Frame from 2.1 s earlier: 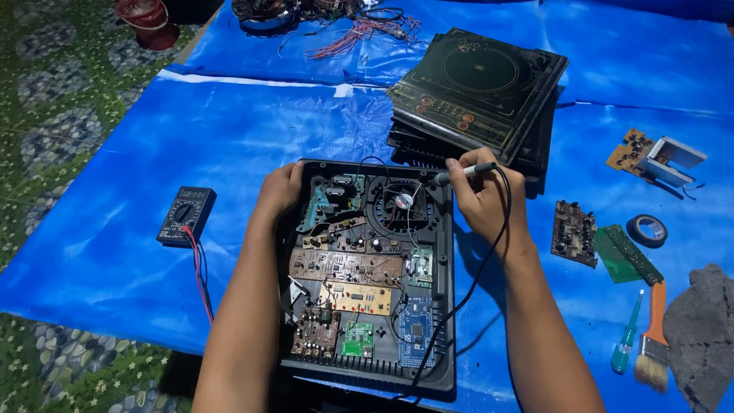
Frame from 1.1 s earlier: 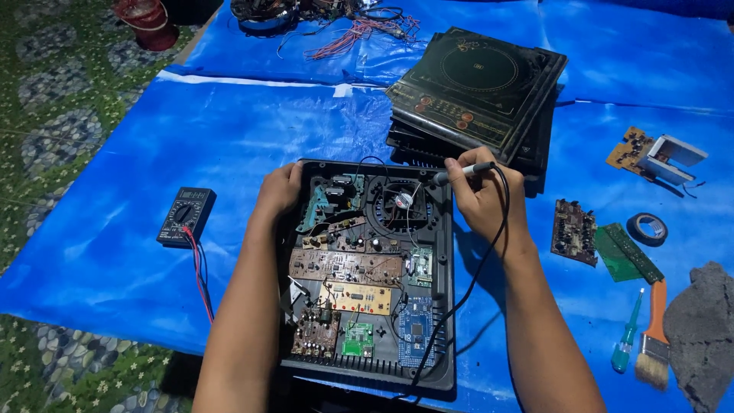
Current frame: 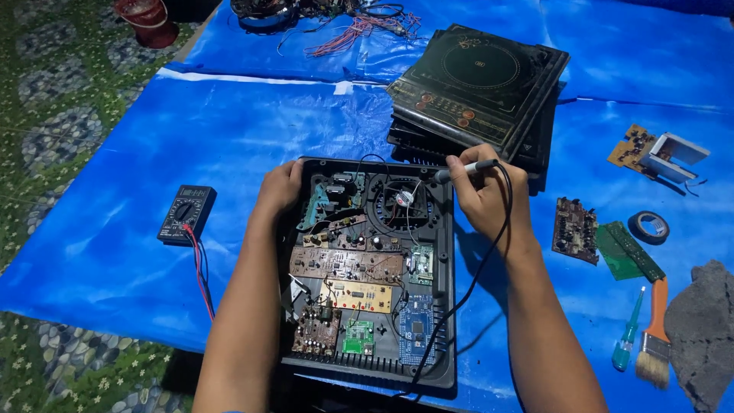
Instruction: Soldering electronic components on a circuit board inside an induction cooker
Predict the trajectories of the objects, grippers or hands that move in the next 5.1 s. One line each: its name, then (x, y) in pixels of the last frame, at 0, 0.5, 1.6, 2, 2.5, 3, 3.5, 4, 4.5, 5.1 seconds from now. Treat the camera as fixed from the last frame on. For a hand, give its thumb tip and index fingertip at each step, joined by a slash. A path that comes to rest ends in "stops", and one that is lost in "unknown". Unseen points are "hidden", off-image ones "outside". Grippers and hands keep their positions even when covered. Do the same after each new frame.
grey soldering iron with black cord: (464, 170) (463, 184) (450, 207) stops
right hand: (451, 158)/(459, 170) (445, 174)/(457, 185) (432, 207)/(442, 218) stops

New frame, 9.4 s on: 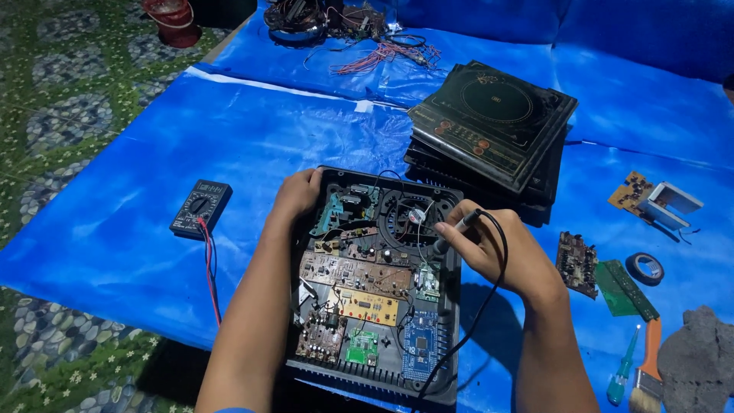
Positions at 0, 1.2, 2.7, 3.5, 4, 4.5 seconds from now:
grey soldering iron with black cord: (459, 228) (460, 225) (460, 239) (465, 240) (455, 236) (443, 233)
right hand: (445, 228)/(452, 238) (446, 227)/(453, 237) (446, 239)/(450, 244) (449, 245)/(456, 242) (440, 240)/(449, 235) (427, 239)/(433, 235)

